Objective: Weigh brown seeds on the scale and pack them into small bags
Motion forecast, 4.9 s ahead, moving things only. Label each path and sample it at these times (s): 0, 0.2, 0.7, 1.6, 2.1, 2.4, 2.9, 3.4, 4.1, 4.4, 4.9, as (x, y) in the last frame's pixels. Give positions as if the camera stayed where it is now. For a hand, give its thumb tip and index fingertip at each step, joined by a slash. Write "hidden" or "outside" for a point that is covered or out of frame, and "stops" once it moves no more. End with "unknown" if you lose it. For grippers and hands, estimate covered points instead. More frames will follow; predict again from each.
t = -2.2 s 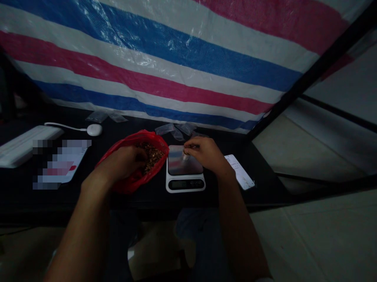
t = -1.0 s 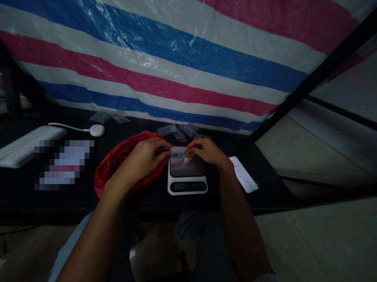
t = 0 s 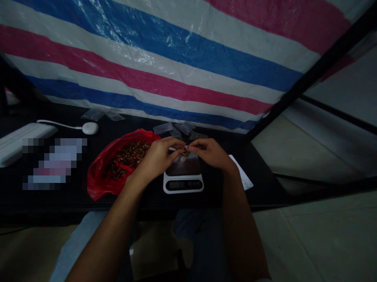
small clear zip bag: (186, 128) (186, 128) (186, 128) (186, 128) (186, 128) (186, 128) (186, 128) (186, 128) (184, 126) (186, 124) (164, 146)
left hand: (184, 150)/(187, 148) (181, 148)/(184, 145) (151, 150)/(157, 149) (173, 151)/(172, 153) (179, 150)/(180, 151) (163, 160)/(164, 164) (156, 165)/(162, 166) (156, 161)/(161, 164) (152, 151)/(154, 152) (157, 143)/(159, 147) (154, 131)/(160, 125)
right hand: (189, 148)/(186, 150) (190, 145)/(185, 146) (187, 148)/(183, 150) (186, 149)/(185, 152) (190, 145)/(188, 148) (195, 144)/(193, 147) (194, 146)/(192, 149) (198, 143)/(196, 145) (185, 132)/(186, 129) (193, 127)/(191, 126) (183, 150)/(182, 147)

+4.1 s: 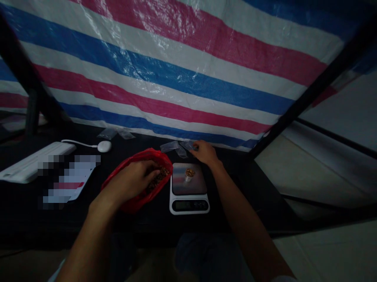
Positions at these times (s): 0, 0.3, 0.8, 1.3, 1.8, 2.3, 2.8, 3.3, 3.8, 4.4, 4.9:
small clear zip bag: (190, 145) (192, 143) (175, 166) (167, 213) (160, 224) (167, 176) (175, 174) (178, 174) (178, 177) stops
left hand: (160, 170)/(162, 170) (167, 163)/(167, 166) (167, 153)/(170, 146) (180, 202)/(182, 176) (153, 213)/(164, 208) (165, 172)/(161, 177) (170, 168)/(166, 172) (175, 168)/(170, 174) (187, 188)/(182, 164) (188, 184)/(184, 168) (190, 185)/(190, 168)
right hand: (191, 150)/(192, 148) (198, 146)/(197, 146) (191, 170)/(190, 167) (199, 165)/(195, 162) (202, 167)/(198, 165) (191, 179)/(190, 168) (190, 178)/(188, 169) (189, 178)/(186, 168) (186, 179)/(185, 169) (186, 181)/(186, 170) (186, 183)/(191, 174)

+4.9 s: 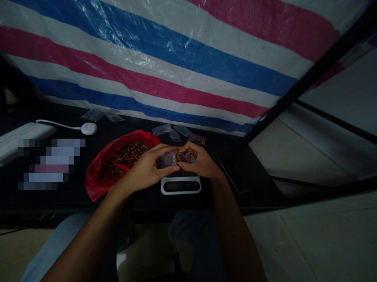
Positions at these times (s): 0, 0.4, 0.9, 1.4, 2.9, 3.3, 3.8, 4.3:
small clear plastic cup: (187, 157) (187, 157) (186, 156) (183, 154) (182, 150) stops
small clear zip bag: (168, 160) (168, 159) (168, 159) (168, 158) (172, 154) stops
left hand: (180, 167)/(182, 150) (180, 168)/(181, 150) (179, 166)/(178, 146) (178, 163)/(178, 142) (178, 156)/(176, 137) (176, 156)/(173, 133) (172, 161)/(174, 133) (175, 160)/(176, 135)
right hand: (177, 165)/(182, 156) (177, 167)/(177, 156) (178, 161)/(172, 150) (176, 162)/(173, 150) (176, 152)/(175, 144) (174, 156)/(176, 147) (172, 156)/(176, 148) (174, 156)/(172, 146)

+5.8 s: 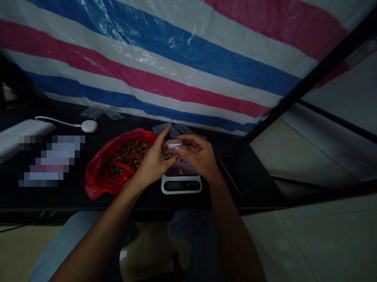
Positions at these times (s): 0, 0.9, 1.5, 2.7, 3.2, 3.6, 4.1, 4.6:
small clear zip bag: (170, 151) (152, 143) (147, 144) (165, 156) (168, 157) (168, 159) stops
left hand: (180, 154)/(171, 127) (164, 139)/(159, 123) (155, 149)/(153, 125) (172, 165)/(172, 138) (173, 166)/(172, 142) (173, 169)/(174, 145) (176, 168)/(176, 145) (159, 158)/(178, 140)
right hand: (175, 149)/(177, 139) (186, 155)/(183, 152) (172, 156)/(169, 160) (169, 156)/(169, 153) (179, 167)/(178, 167) (179, 164)/(174, 165) (171, 154)/(171, 153) (167, 154)/(165, 154)

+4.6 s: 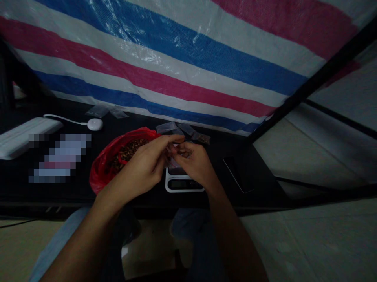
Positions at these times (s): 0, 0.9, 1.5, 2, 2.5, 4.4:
small clear zip bag: (174, 159) (173, 156) (203, 144) (210, 151) hidden hidden
left hand: (164, 156)/(183, 139) (181, 172)/(181, 129) (165, 150)/(165, 143) (146, 163)/(150, 152) unknown
right hand: (171, 153)/(169, 153) (175, 152)/(179, 149) (213, 138)/(216, 137) (213, 150)/(210, 146) (191, 149)/(192, 137) (189, 149)/(184, 149)

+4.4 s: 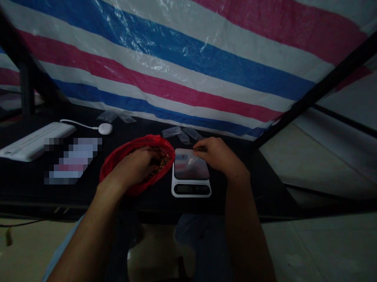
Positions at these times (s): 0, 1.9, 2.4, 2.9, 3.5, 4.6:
right hand: (195, 153)/(190, 153) (213, 177)/(212, 175) (225, 197)/(222, 191) (223, 198)/(219, 200) (199, 149)/(196, 149) (204, 151)/(200, 153)

